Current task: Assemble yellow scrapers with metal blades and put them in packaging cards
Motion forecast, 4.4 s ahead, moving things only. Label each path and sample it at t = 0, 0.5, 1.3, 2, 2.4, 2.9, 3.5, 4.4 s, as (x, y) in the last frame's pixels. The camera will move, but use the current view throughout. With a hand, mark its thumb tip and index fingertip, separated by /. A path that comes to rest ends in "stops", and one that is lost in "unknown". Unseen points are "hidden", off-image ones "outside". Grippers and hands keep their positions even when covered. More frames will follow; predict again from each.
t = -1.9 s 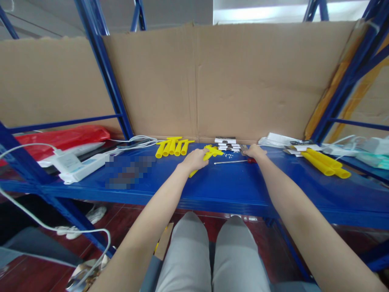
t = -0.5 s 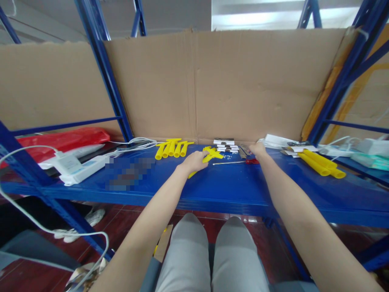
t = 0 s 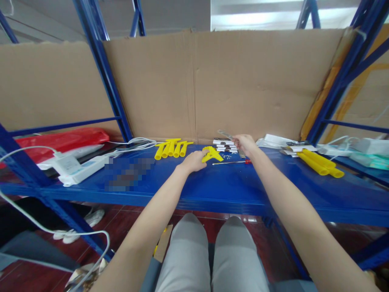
metal scraper blade: (227, 135) (212, 148) (216, 153) (221, 157) (223, 155) (221, 157) stops
left hand: (204, 163)/(209, 151) (202, 161)/(212, 149) (199, 161)/(213, 153) (201, 165)/(217, 157) (201, 166)/(215, 155) stops
right hand: (232, 137)/(231, 139) (220, 154)/(221, 155) (221, 160)/(222, 161) (219, 157)/(222, 157) (223, 155)/(225, 155) (219, 157)/(222, 157) (217, 155)/(222, 156) (215, 159)/(222, 161)

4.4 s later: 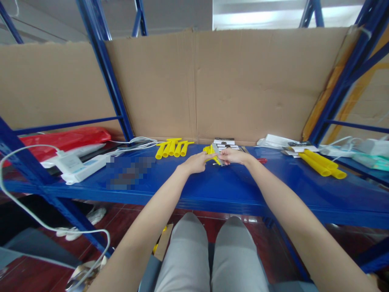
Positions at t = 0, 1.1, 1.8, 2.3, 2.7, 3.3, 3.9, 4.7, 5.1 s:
yellow scraper handle: (200, 162) (200, 163) (205, 165) (202, 164) (187, 164) (185, 165) (188, 165) stops
metal scraper blade: (219, 155) (219, 154) (225, 160) (221, 157) (204, 156) (203, 159) (206, 160) stops
left hand: (204, 162)/(217, 154) (205, 162)/(218, 155) (212, 164)/(224, 157) (210, 162)/(219, 156) (196, 161)/(205, 155) (194, 164)/(204, 160) (198, 163)/(206, 160) stops
right hand: (215, 158)/(222, 160) (217, 158)/(223, 160) (220, 150)/(224, 154) (223, 147)/(222, 151) (225, 154)/(225, 157) (224, 162)/(226, 163) (228, 162)/(230, 163) (218, 155)/(216, 156) (215, 155)/(214, 157)

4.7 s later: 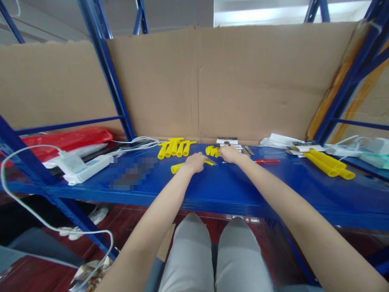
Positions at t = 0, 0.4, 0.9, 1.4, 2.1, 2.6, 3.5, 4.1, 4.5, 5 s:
yellow scraper clamp plate: (218, 153) (216, 153) (216, 155) (214, 155) (220, 144) (218, 157) (215, 160) stops
right hand: (221, 155)/(219, 156) (218, 155)/(217, 157) (218, 154)/(217, 157) (218, 156)/(217, 158) (219, 142)/(217, 142) (216, 152)/(215, 154) (215, 154)/(212, 159) (214, 155)/(212, 160) (214, 156)/(211, 159) (218, 157)/(220, 161)

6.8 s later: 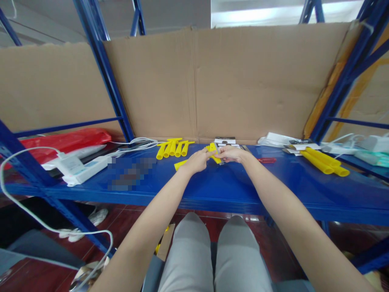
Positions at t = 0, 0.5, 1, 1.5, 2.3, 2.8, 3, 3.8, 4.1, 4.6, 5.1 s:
left hand: (206, 158)/(216, 152) (210, 163)/(219, 160) (211, 164)/(220, 159) (212, 164)/(222, 159) (210, 163)/(218, 160) stops
right hand: (211, 157)/(219, 156) (214, 156)/(220, 154) (215, 156)/(220, 154) (214, 149)/(218, 150) (233, 154)/(231, 155) (232, 157)/(231, 158) (233, 157)/(231, 159) (219, 155)/(217, 157) (221, 155)/(216, 159) (223, 156)/(213, 159) (222, 152)/(214, 153)

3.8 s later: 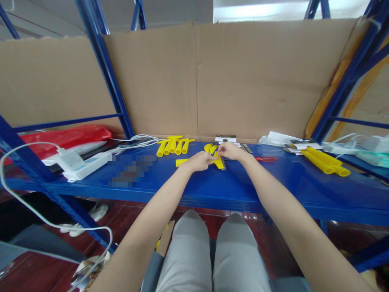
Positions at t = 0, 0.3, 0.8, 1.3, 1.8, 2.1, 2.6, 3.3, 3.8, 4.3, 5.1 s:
yellow scraper handle: (198, 162) (197, 162) (197, 162) (197, 162) (197, 161) (197, 161) (195, 160) (202, 153) (202, 167) stops
metal scraper blade: (223, 163) (222, 163) (222, 163) (222, 162) hidden hidden hidden (203, 129) hidden hidden hidden
yellow scraper clamp plate: (219, 161) (218, 161) (218, 161) (219, 161) (218, 159) (217, 158) (216, 155) (204, 133) (210, 150) (213, 153) (213, 153)
left hand: (211, 163)/(217, 161) (211, 162)/(217, 160) (210, 162)/(218, 161) (210, 162)/(218, 159) (210, 160)/(216, 159) (211, 161)/(217, 153) (208, 157)/(215, 151) (208, 139)/(209, 137) (212, 154)/(215, 152) (213, 158)/(218, 156) (214, 159)/(218, 156)
right hand: (220, 153)/(218, 155) (222, 154)/(216, 157) (223, 154)/(214, 157) (223, 150)/(214, 152) (213, 155)/(215, 154) (213, 155)/(215, 153) (212, 150)/(214, 151) (243, 149)/(239, 149) (239, 152)/(234, 150) (237, 151)/(233, 152) (233, 148)/(232, 149)

